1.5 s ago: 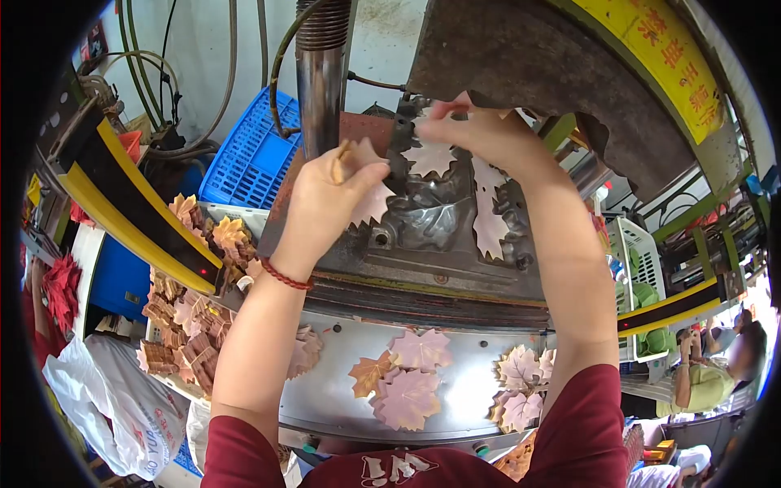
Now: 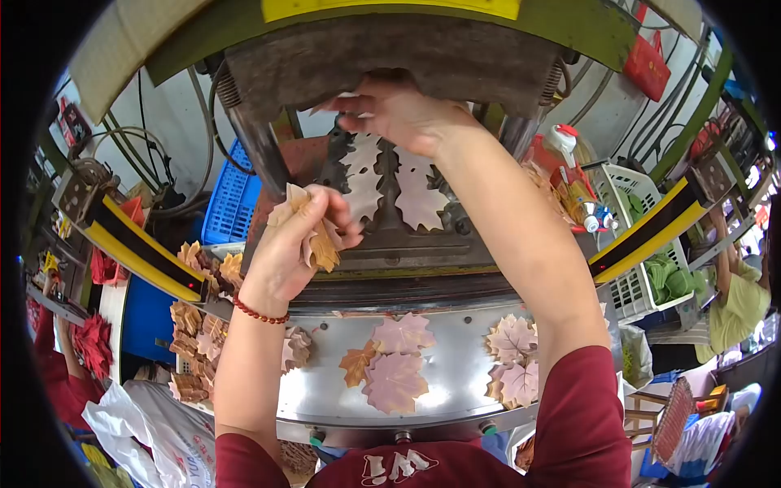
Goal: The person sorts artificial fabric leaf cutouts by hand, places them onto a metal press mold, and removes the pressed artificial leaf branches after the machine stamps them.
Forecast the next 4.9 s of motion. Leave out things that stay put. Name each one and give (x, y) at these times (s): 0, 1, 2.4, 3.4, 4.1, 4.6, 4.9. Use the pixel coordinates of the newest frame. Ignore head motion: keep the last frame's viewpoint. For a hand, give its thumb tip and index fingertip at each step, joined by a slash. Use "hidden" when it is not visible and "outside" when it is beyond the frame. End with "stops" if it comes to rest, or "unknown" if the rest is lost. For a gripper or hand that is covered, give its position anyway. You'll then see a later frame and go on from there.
pressed pink leaf branch: hidden (465, 257) (376, 396) (465, 409) (559, 348) (556, 348) (536, 353)
small stack of fabric leaves: (311, 229) hidden (342, 435) (393, 457) (533, 366) (521, 373) (437, 429)
left hand: (321, 186)/(336, 198) (482, 337)/(488, 319) (347, 419)/(343, 415) (416, 429)/(418, 424) (539, 362)/(532, 354) (530, 369)/(529, 357) (451, 422)/(453, 414)
right hand: (344, 81)/(338, 85) (418, 179)/(415, 149) (470, 404)/(474, 388) (508, 417)/(508, 402) (587, 341)/(587, 326) (598, 341)/(602, 314) (487, 380)/(486, 350)

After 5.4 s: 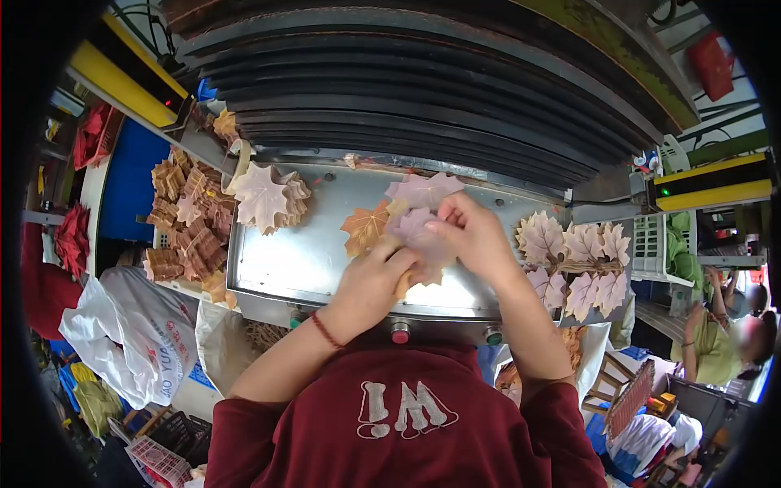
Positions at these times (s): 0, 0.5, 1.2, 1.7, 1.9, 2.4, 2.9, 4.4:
small stack of fabric leaves: (403, 281) (378, 253) (381, 246) (388, 259) (399, 252) (398, 224) (462, 48) outside
large pink fabric leaf: (421, 238) (421, 242) (428, 260) (506, 108) outside outside (487, 0) (487, 0)
large pink fabric leaf: hidden hidden hidden (421, 266) (421, 266) (423, 244) (496, 62) (495, 47)
left hand: (419, 277)/(414, 263) (401, 257)/(394, 234) (403, 246)/(392, 231) (395, 252)/(413, 231) (405, 254)/(428, 234) (410, 215)/(422, 199) (478, 44)/(477, 30) outside
right hand: (430, 225)/(444, 218) (449, 228)/(447, 220) (453, 253)/(454, 228) (539, 101)/(545, 99) outside outside outside outside

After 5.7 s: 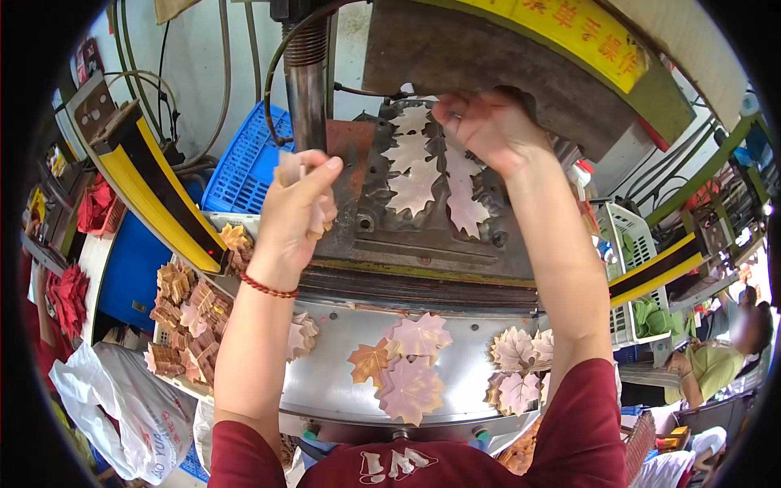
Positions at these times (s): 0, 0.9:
left hand: (335, 162)/(333, 162) (476, 101)/(468, 102)
right hand: (469, 89)/(457, 81) (465, 137)/(464, 137)

